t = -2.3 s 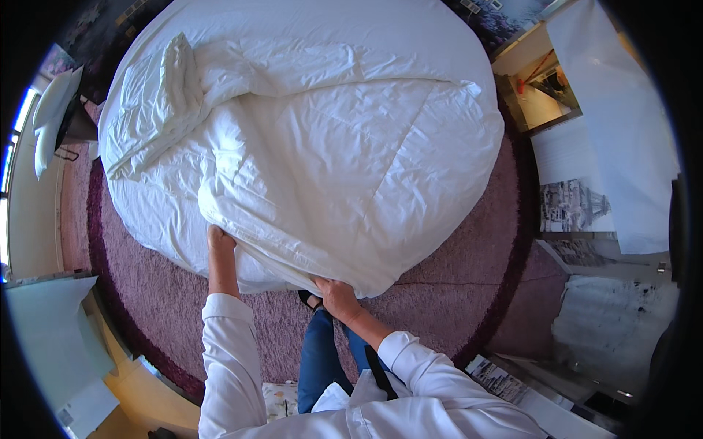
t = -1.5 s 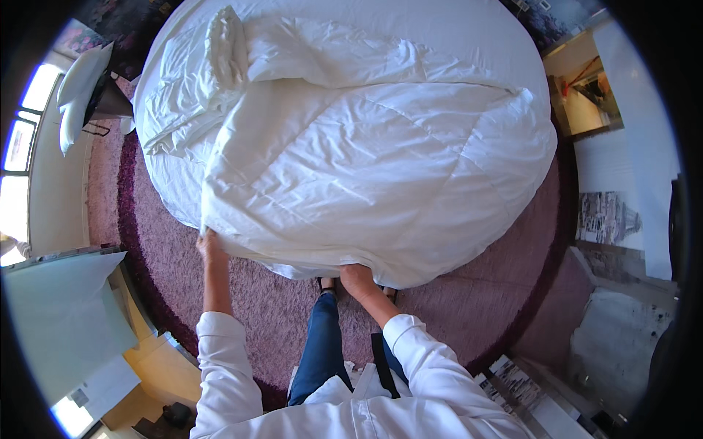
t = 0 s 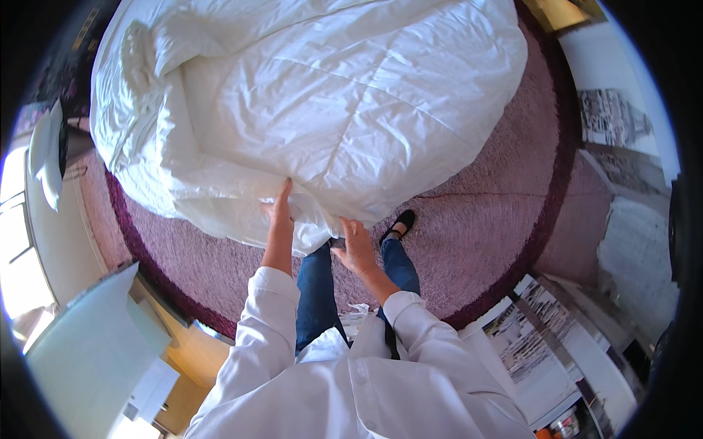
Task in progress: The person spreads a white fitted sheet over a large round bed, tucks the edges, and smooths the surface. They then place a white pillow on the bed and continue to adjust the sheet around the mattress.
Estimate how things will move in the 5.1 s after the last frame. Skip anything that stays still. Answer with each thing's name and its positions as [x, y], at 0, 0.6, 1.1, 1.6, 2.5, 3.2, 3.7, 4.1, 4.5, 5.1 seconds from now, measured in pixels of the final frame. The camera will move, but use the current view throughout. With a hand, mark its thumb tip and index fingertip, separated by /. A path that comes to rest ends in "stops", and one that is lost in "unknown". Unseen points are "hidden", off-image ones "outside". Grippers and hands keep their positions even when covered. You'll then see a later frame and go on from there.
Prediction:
white duvet: [302, 110] [375, 83] [456, 74] [444, 42] outside outside outside outside outside outside
left hand: [291, 182]/[280, 188] [314, 153]/[327, 150] [477, 213]/[476, 187] [508, 115]/[503, 104] outside [546, 8]/outside outside outside outside outside
right hand: [335, 249]/[344, 217] [408, 203]/[409, 190] [474, 159]/[488, 142] [529, 133]/[538, 100] [536, 19]/[530, 9] outside outside outside outside outside

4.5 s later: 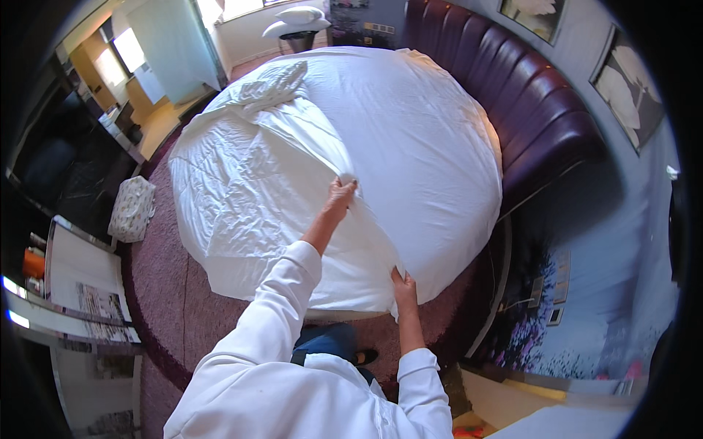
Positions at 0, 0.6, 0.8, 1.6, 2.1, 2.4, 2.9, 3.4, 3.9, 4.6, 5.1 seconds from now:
white duvet: [275, 198] [307, 186] [317, 178] [340, 185] [348, 198] [329, 197] [335, 191] [341, 191] [352, 188] [358, 192] [350, 195]
left hand: [355, 180]/[352, 177] [396, 182]/[396, 182] [427, 185]/[426, 184] [442, 187]/[438, 191] [444, 191]/[439, 192] [447, 197]/[441, 199] [466, 211]/[462, 210] [477, 229]/[471, 227] [485, 239]/[480, 235] [478, 240]/[472, 235] [461, 255]/[448, 245]
right hand: [393, 268]/[391, 263] [432, 259]/[426, 262] [447, 254]/[442, 257] [462, 236]/[463, 241] [414, 177]/[405, 157] [387, 153]/[381, 145] [418, 133]/[422, 138] [419, 148]/[416, 141] [391, 137]/[389, 133] [438, 154]/[439, 153] [448, 202]/[440, 206]

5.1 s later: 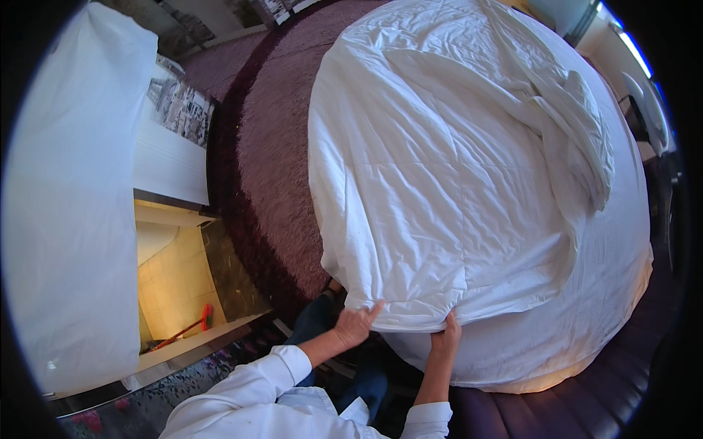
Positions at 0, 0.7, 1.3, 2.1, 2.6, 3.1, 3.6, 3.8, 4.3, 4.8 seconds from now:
white duvet: [450, 165] [427, 166] [433, 191] [469, 243] [482, 220] [488, 181] [470, 167] [461, 158] [455, 150] [464, 175]
left hand: [369, 320]/[384, 303] [339, 318]/[341, 310] [317, 352]/[320, 352] [343, 323]/[350, 320] [382, 331]/[386, 328] [503, 313]/[505, 288] [460, 299]/[465, 298] [445, 285]/[454, 283] [456, 290]/[463, 286] [449, 330]/[467, 311]
right hand: [450, 311]/[447, 301] [448, 303]/[443, 295] [529, 289]/[520, 281] [540, 310]/[538, 307] [520, 323]/[520, 320] [453, 344]/[462, 337] [475, 331]/[485, 318] [487, 283]/[508, 272] [498, 241]/[515, 229] [571, 280]/[575, 278]

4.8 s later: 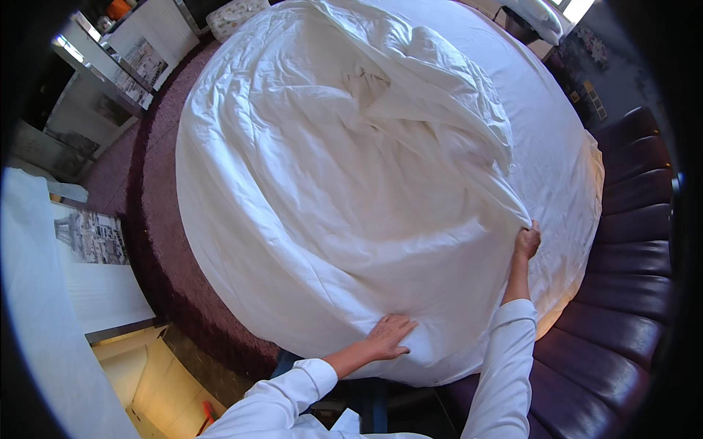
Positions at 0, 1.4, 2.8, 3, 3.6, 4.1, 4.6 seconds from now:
white duvet: [346, 187] [357, 247] [259, 213] [247, 206] [255, 174] [273, 153] [276, 138]
left hand: [404, 349]/[414, 323] [313, 348]/[289, 347] [340, 391]/[337, 390] [323, 392]/[326, 395] [237, 327]/[238, 326] [224, 264]/[227, 262] [213, 227]/[215, 227]
right hand: [522, 226]/[525, 220] [446, 347]/[442, 341] [268, 318]/[265, 303] [274, 311]/[278, 309] [276, 327]/[283, 326] [270, 349]/[272, 349] [274, 352]/[280, 352]

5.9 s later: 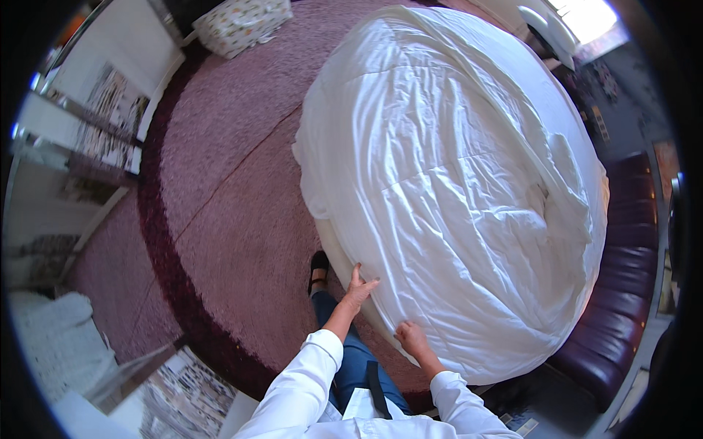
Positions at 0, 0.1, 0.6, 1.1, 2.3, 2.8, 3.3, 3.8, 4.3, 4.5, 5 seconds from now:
white duvet: [445, 198] [446, 188] [442, 175] [436, 150] [413, 94] [429, 83] [434, 92] [464, 52] [480, 60] [485, 65] [489, 56]
left hand: [378, 281]/[357, 265] [374, 271]/[353, 256] [359, 233]/[335, 212] [363, 205]/[378, 172] [311, 88]/[321, 75] [367, 49]/[387, 41] [359, 50]/[382, 50] [370, 14]/[385, 19] [402, 4]/[406, 10] [436, 10]/[438, 15] [475, 34]/[487, 40]
right hand: [399, 331]/[403, 327] [410, 305]/[413, 300] [459, 214]/[463, 209] [450, 184]/[454, 175] [373, 79]/[400, 74] [394, 57]/[420, 60] [471, 86]/[470, 88] [475, 42]/[476, 50] [473, 46]/[471, 53] [460, 37]/[455, 41] [454, 26]/[452, 29]

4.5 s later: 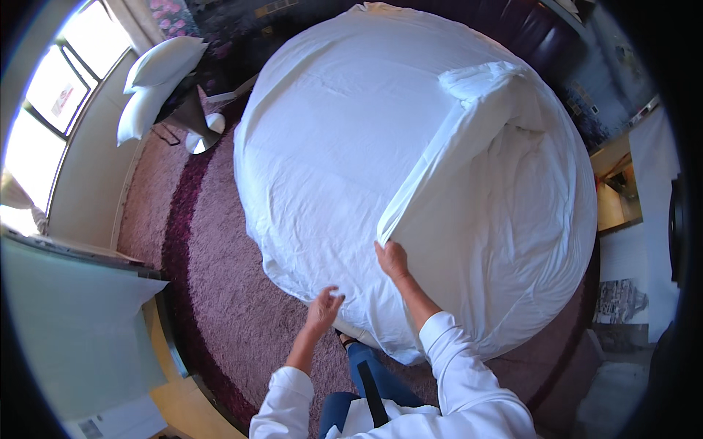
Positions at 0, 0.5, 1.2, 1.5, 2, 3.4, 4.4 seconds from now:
white duvet: [489, 214] [494, 214] [474, 195] [464, 198] [438, 169] [431, 191] [381, 137]
left hand: [343, 299]/[337, 291] [407, 228]/[395, 202] [350, 209]/[358, 206] [356, 217]/[364, 215] [327, 217]/[330, 216] [287, 113]/[289, 111] [282, 159]/[286, 157]
right hand: [373, 243]/[381, 249] [371, 261]/[375, 263] [390, 206]/[410, 204] [400, 170]/[413, 166] [346, 154]/[355, 149] [311, 231]/[317, 239] [305, 167]/[318, 164]

